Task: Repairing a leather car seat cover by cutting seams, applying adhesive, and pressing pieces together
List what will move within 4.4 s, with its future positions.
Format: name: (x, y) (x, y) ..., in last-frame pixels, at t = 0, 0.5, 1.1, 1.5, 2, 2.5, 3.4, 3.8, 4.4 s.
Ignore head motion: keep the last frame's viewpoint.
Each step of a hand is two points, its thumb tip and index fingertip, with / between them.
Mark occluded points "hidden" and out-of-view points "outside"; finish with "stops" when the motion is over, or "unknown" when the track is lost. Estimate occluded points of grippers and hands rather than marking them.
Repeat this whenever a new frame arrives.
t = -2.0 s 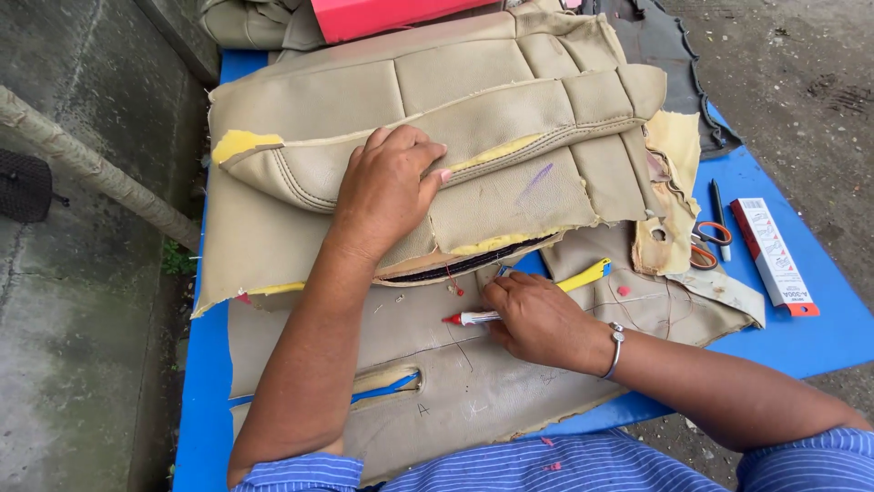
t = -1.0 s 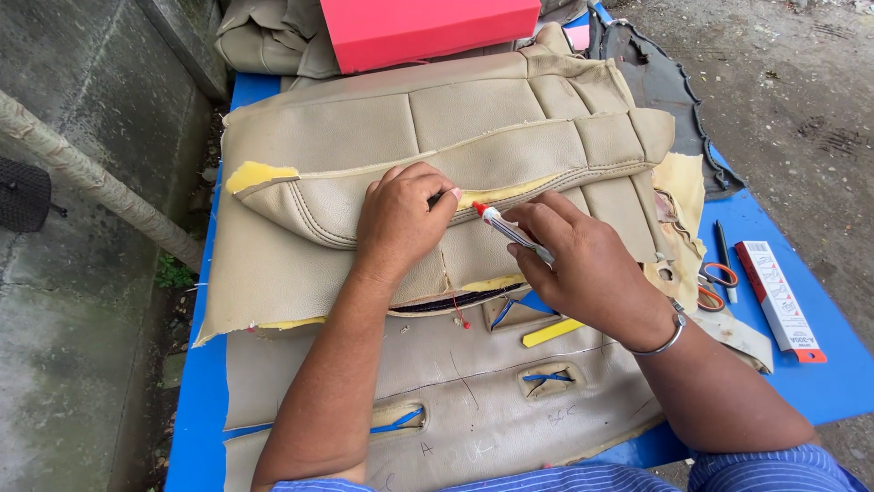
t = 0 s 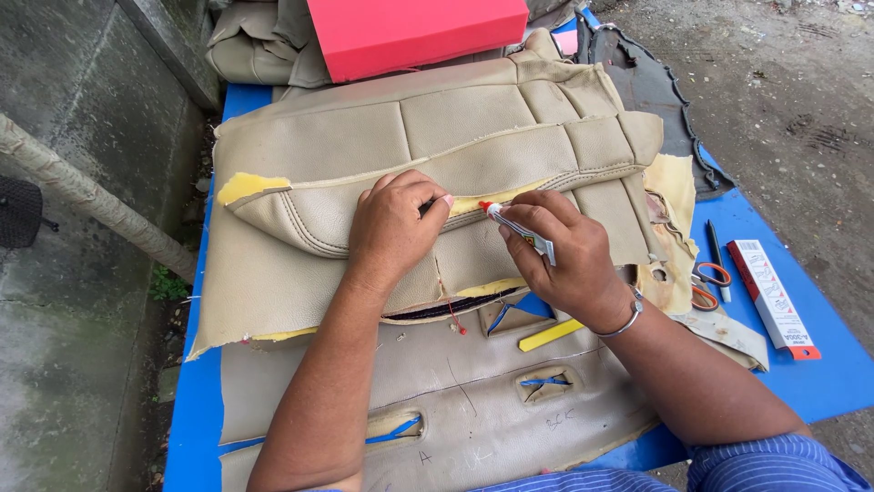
glue tube with red nozzle: (520, 231) (542, 222) (561, 209) (577, 200) (593, 187) (507, 243) (514, 238) (523, 233) (568, 230)
narrow stitched beige leather panel: (449, 180) (446, 179) (444, 179) (441, 178) (439, 180) (453, 182) (453, 185) (450, 185) (479, 189)
left hand: (445, 202)/(448, 203) (443, 201)/(445, 201) (442, 202)/(445, 203) (441, 202)/(445, 202) (440, 206)/(445, 202) (429, 213)/(434, 213) (427, 211)/(435, 210) (424, 212)/(434, 210) (464, 221)/(469, 213)
right hand: (503, 225)/(500, 216) (522, 214)/(521, 206) (540, 198)/(544, 195) (551, 190)/(558, 186) (572, 178)/(576, 176) (485, 238)/(483, 229) (498, 230)/(494, 222) (508, 225)/(506, 220) (541, 214)/(544, 211)

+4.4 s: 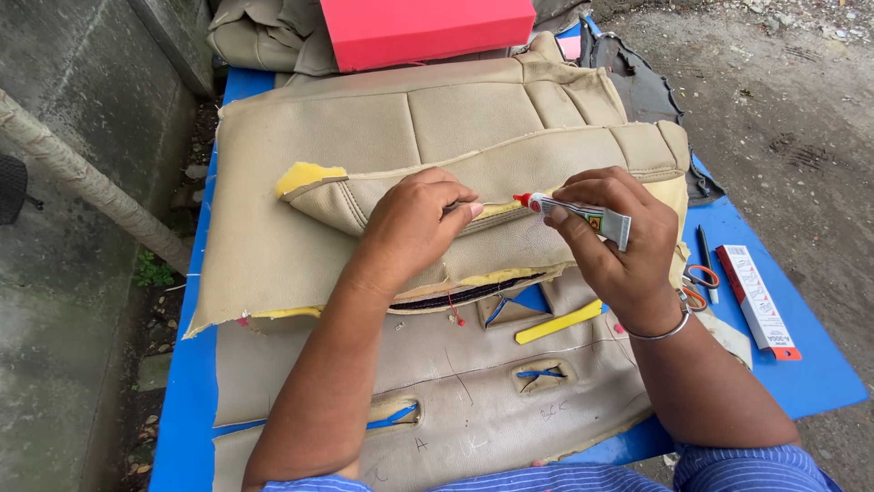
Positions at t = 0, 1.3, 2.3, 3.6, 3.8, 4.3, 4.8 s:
glue tube with red nozzle: (580, 217) (468, 258) (521, 237) (565, 223) (550, 291) (477, 365) (477, 365)
left hand: (473, 209)/(478, 201) (431, 215)/(434, 215) (426, 214)/(431, 214) (424, 214)/(428, 214) (424, 208)/(428, 211) (486, 232)/(487, 186) (506, 223)/(496, 195)
right hand: (555, 201)/(557, 199) (453, 255)/(446, 244) (506, 228)/(502, 222) (543, 210)/(546, 208) (535, 290)/(520, 280) (530, 313)/(509, 307) (517, 200)/(520, 199)

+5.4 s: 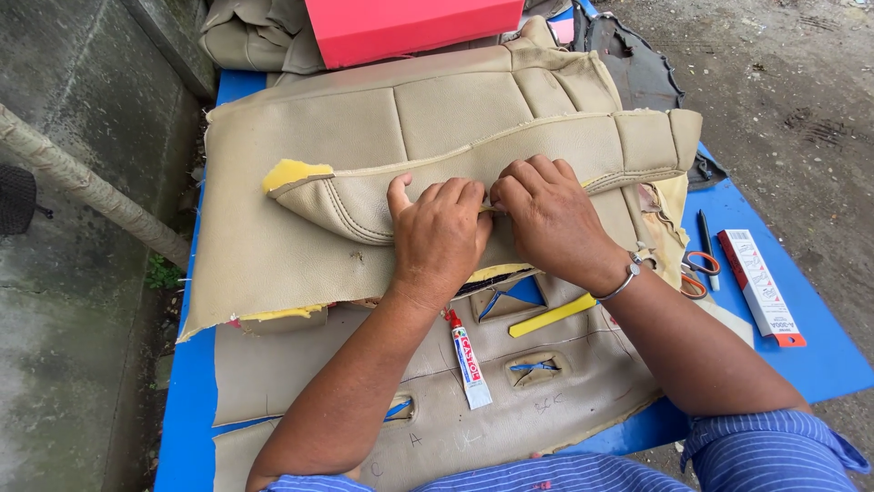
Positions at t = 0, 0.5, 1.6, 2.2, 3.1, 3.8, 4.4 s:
narrow stitched beige leather panel: (483, 168) (486, 174) (484, 169) (485, 166) (487, 157) (470, 146) (477, 146)
left hand: (487, 211)/(477, 199) (476, 234)/(479, 216) (488, 215)/(497, 204) (498, 221)/(516, 192) (442, 222)/(441, 184) (449, 208)/(437, 171) (412, 193)/(411, 193)
right hand: (498, 199)/(506, 204) (507, 223)/(506, 220) (534, 205)/(525, 201) (555, 191)/(549, 181) (498, 195)/(496, 183) (469, 165)/(473, 170) (452, 243)/(425, 220)

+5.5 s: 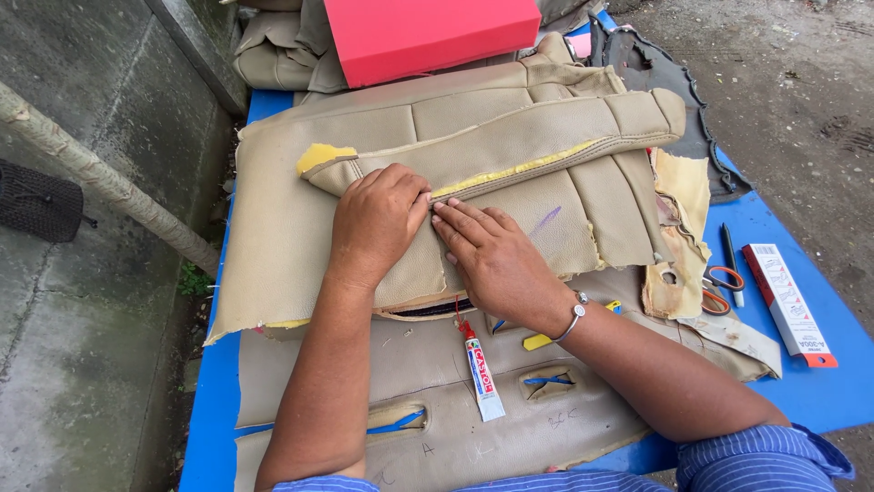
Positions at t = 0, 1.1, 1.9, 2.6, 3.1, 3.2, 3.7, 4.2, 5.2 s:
left hand: (425, 194)/(425, 192) (429, 202)/(425, 206) (429, 210)/(429, 207) (452, 205)/(451, 188) (450, 208)/(448, 209) (454, 211)/(452, 210) (458, 218)/(459, 205) (461, 216)/(469, 185) (467, 217)/(473, 199)
right hand: (447, 254)/(433, 222) (466, 221)/(445, 201) (478, 205)/(471, 178) (469, 195)/(468, 183) (474, 202)/(469, 202) (473, 205)/(467, 202) (498, 191)/(489, 171) (491, 189)/(491, 181) (515, 186)/(512, 173)

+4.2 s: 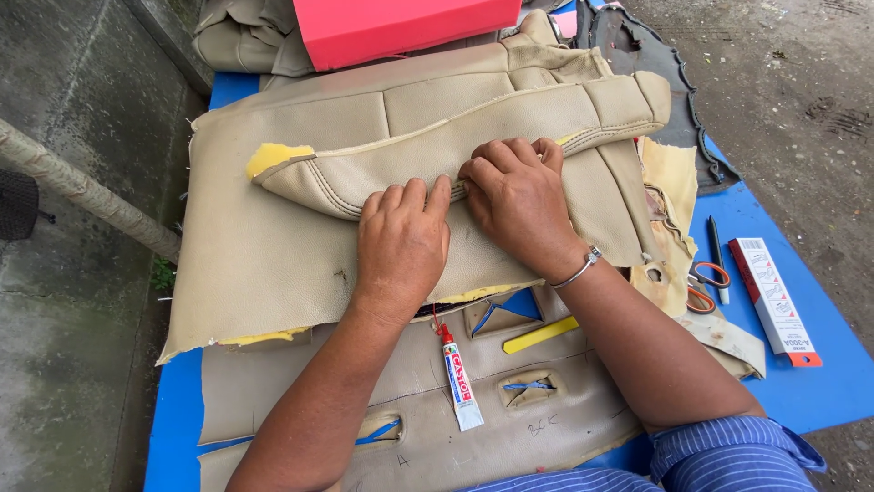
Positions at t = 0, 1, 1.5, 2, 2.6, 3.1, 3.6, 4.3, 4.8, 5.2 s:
left hand: (436, 215)/(444, 182) (442, 217)/(448, 197) (443, 218)/(449, 193) (472, 225)/(466, 190) (488, 223)/(481, 180) (493, 233)/(487, 193) (491, 225)/(485, 195) (501, 219)/(492, 194) (520, 217)/(511, 184) (519, 219)/(507, 191)
right hand: (467, 186)/(467, 178) (493, 182)/(490, 169) (491, 176)/(490, 179) (507, 198)/(489, 197) (511, 176)/(511, 167) (507, 203)/(507, 206) (534, 173)/(529, 166) (527, 193)/(524, 196) (558, 167)/(544, 153) (551, 177)/(547, 180)

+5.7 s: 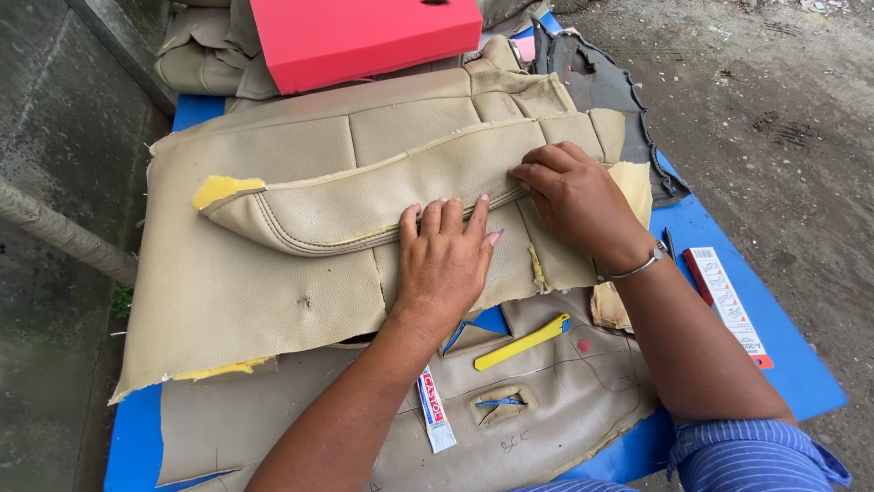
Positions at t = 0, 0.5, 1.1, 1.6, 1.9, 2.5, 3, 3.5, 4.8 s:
narrow stitched beige leather panel: (418, 184) (416, 184) (414, 185) (408, 187) (421, 184) (396, 200) (411, 183) stops
left hand: (496, 236)/(483, 201) (494, 237)/(481, 202) (494, 236)/(481, 202) (493, 237)/(480, 200) (455, 226)/(459, 197) (409, 239)/(411, 222) (450, 220)/(441, 198) (438, 213)/(438, 207) (450, 234)/(450, 232)
right hand: (526, 182)/(518, 179) (526, 196)/(514, 199) (518, 200)/(507, 182) (509, 197)/(500, 165) (502, 189)/(504, 175) (486, 206)/(470, 200) (506, 211)/(506, 184) (480, 219)/(471, 217) (491, 212)/(485, 205)

